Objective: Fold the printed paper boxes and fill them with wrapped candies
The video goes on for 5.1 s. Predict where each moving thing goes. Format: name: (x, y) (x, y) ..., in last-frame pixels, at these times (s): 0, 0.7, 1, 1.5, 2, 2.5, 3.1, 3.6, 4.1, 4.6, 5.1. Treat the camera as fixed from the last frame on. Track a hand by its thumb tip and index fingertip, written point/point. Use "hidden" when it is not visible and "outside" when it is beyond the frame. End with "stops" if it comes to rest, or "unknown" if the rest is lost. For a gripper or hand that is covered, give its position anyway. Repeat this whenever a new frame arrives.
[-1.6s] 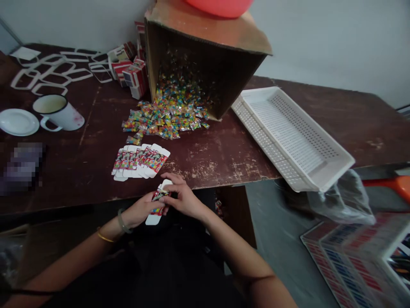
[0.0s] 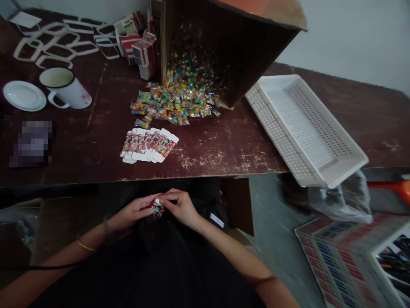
printed paper candy box: (157, 207) (157, 206) (158, 205) (153, 208) (131, 182) (169, 181) (166, 186) (163, 188) hidden hidden hidden
printed paper candy box: (165, 145) (165, 145) (165, 145) (165, 145) (165, 145) (165, 145) (165, 145) (165, 145) (165, 145) (149, 170) (159, 191)
colorful wrapped candy packet: (183, 121) (183, 121) (183, 121) (183, 121) (189, 124) (180, 183) hidden hidden hidden hidden hidden
left hand: (156, 209)/(165, 195) (156, 210)/(167, 197) (157, 209)/(168, 198) (156, 211)/(164, 192) (132, 177)/(138, 174) (174, 186)/(176, 180) (168, 179)/(174, 183) (167, 185)/(173, 184) (155, 168)/(159, 164) (152, 166)/(160, 166) (169, 193)/(167, 193)
right hand: (159, 200)/(154, 200) (161, 198)/(158, 197) (159, 198)/(155, 197) (162, 207)/(153, 203) (186, 136)/(187, 124) (188, 177)/(186, 172) (170, 180)/(167, 173) (169, 181)/(163, 173) (197, 173)/(194, 165) (160, 182)/(155, 175) (163, 187)/(164, 186)

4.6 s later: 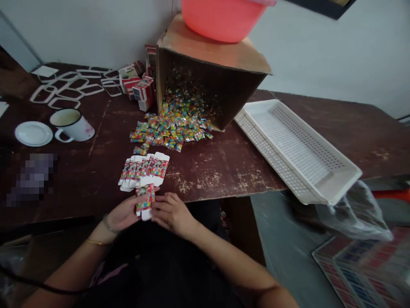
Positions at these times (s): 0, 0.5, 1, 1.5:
printed paper candy box: (145, 199) (156, 223) (164, 233) (160, 239)
left hand: (148, 196)/(157, 194) (166, 225)/(164, 224) (163, 234)/(165, 222) (161, 233)/(168, 212)
right hand: (157, 212)/(151, 205) (159, 219)/(160, 217) (174, 223)/(172, 221) (166, 229)/(160, 231)

